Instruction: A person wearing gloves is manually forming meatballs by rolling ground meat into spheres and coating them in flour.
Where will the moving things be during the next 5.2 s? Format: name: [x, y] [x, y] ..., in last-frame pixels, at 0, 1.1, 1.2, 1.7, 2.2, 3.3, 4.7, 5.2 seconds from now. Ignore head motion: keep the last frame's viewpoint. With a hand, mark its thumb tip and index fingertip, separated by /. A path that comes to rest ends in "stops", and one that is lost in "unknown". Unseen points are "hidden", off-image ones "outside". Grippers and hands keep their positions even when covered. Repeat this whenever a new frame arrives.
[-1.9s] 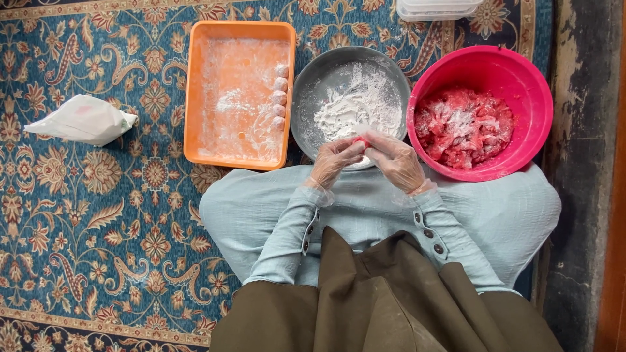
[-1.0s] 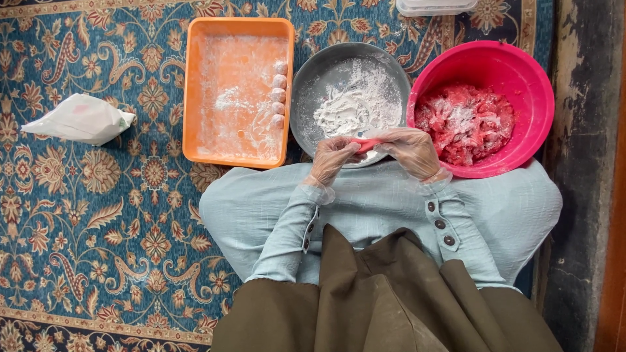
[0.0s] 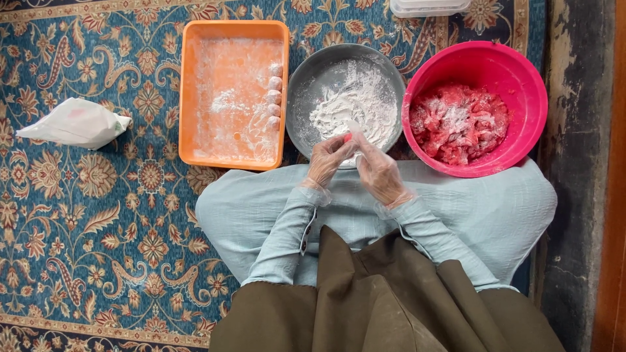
small red piece of ground meat: [348, 139] [363, 145] [365, 142] [362, 138] [362, 148] [366, 144] [356, 148] [362, 145]
left hand: [356, 141]/[355, 135] [357, 145]/[355, 142] [355, 144]/[354, 142] [356, 141]/[361, 134] [365, 151]/[365, 142] [356, 144]/[355, 144] [364, 152]/[364, 148] [356, 147]/[357, 143]
right hand: [362, 156]/[354, 135] [381, 147]/[382, 133] [383, 147]/[384, 131] [367, 146]/[362, 130] [359, 164]/[357, 134] [383, 147]/[382, 138] [364, 158]/[359, 146] [377, 150]/[376, 140]

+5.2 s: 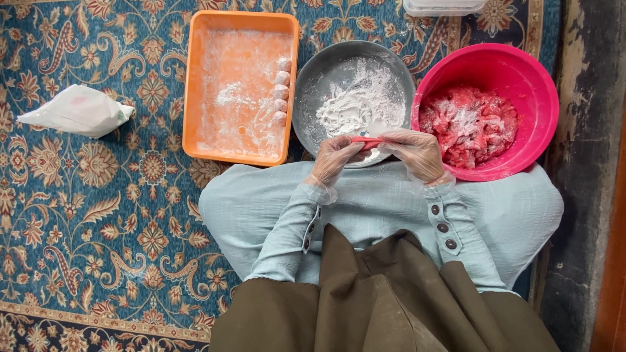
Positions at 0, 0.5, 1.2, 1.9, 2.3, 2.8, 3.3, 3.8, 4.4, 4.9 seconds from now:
left hand: [362, 143]/[363, 140] [365, 142]/[365, 132] [372, 155]/[369, 150] [365, 149]/[365, 146] [360, 143]/[359, 140] [363, 141]/[368, 132] [371, 152]/[370, 145] [367, 148]/[365, 144] [359, 141]/[357, 139] [363, 140]/[366, 129]
right hand: [383, 147]/[382, 137] [383, 139]/[386, 123] [363, 162]/[358, 141] [375, 153]/[374, 142] [386, 147]/[386, 134] [366, 151]/[367, 125] [362, 161]/[361, 131] [371, 152]/[370, 140] [387, 146]/[389, 134] [372, 149]/[369, 122]

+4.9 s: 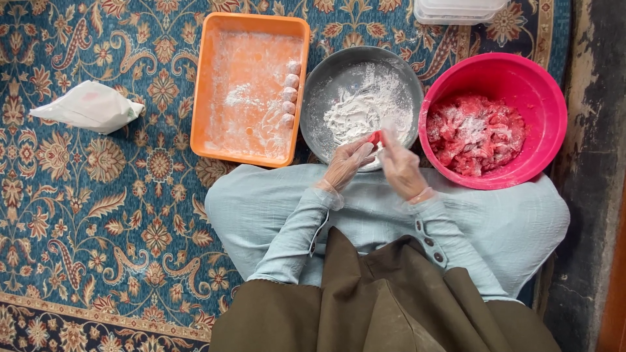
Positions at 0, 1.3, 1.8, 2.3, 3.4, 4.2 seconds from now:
left hand: [372, 144]/[374, 133] [375, 152]/[374, 150] [368, 145]/[367, 143] [366, 138]/[372, 136] [372, 147]/[371, 144] [376, 145]/[373, 135]
right hand: [381, 153]/[379, 126] [385, 156]/[384, 145] [403, 151]/[404, 141] [374, 158]/[372, 134] [399, 150]/[401, 137] [375, 158]/[375, 135]

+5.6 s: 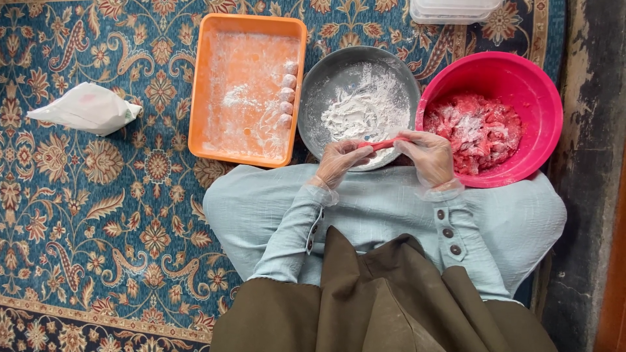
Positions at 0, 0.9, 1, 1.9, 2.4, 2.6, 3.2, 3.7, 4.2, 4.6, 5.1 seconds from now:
small red piece of ground meat: [379, 145] [371, 155] [370, 151] [377, 145] [363, 136] [364, 138] [361, 139] [359, 140] [360, 140] [361, 140] hidden
left hand: [373, 148]/[370, 145] [373, 153]/[374, 148] [372, 152]/[372, 149] [368, 147]/[369, 140] [367, 141]/[364, 130] [368, 142]/[369, 134] [355, 149]/[360, 139] [334, 136]/[360, 124] [339, 136]/[373, 124] [331, 132]/[360, 117] [336, 137]/[368, 123]
right hand: [395, 145]/[398, 133] [371, 161]/[366, 141] [375, 162]/[369, 152] [386, 146]/[390, 136] [378, 140]/[379, 120] [363, 144]/[370, 119] [331, 182]/[343, 140] [346, 158]/[362, 114] [324, 190]/[328, 139] [347, 159]/[363, 109] [317, 190]/[323, 135]

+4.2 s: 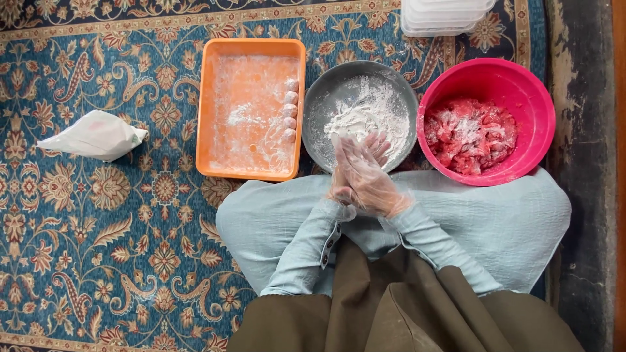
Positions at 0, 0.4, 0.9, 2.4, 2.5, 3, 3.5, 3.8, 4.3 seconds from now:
left hand: [342, 144]/[374, 131] [334, 141]/[361, 125] [339, 145]/[368, 131] [332, 139]/[358, 126] [332, 139]/[358, 126] [335, 141]/[360, 127] [333, 138]/[360, 123] [355, 170]/[358, 129] [333, 139]/[355, 123]
right hand: [332, 194]/[333, 146] [352, 165]/[364, 117] [325, 195]/[329, 143] [352, 191]/[362, 142] [346, 207]/[353, 150] [342, 165]/[352, 114] [338, 213]/[341, 154] [335, 175]/[339, 123] [351, 186]/[359, 135]

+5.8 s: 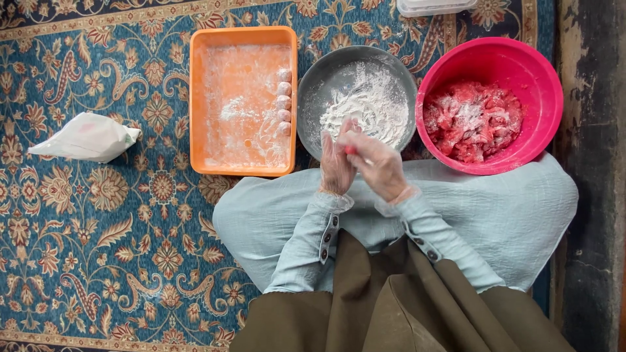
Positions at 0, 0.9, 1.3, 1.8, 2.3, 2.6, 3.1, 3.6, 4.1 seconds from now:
small red piece of ground meat: [350, 150] [364, 124] [365, 122] [365, 122] hidden hidden hidden hidden hidden
left hand: [320, 133]/[346, 117] [324, 124]/[325, 115] [366, 147]/[347, 126] [353, 132]/[348, 127] [373, 115]/[370, 116] [357, 113]/[352, 116] [357, 123]/[355, 125] [352, 127]/[347, 118] [352, 128]/[347, 116]
right hand: [344, 156]/[341, 142] [369, 121]/[370, 114] [385, 135]/[383, 128] [381, 131]/[378, 125] stops

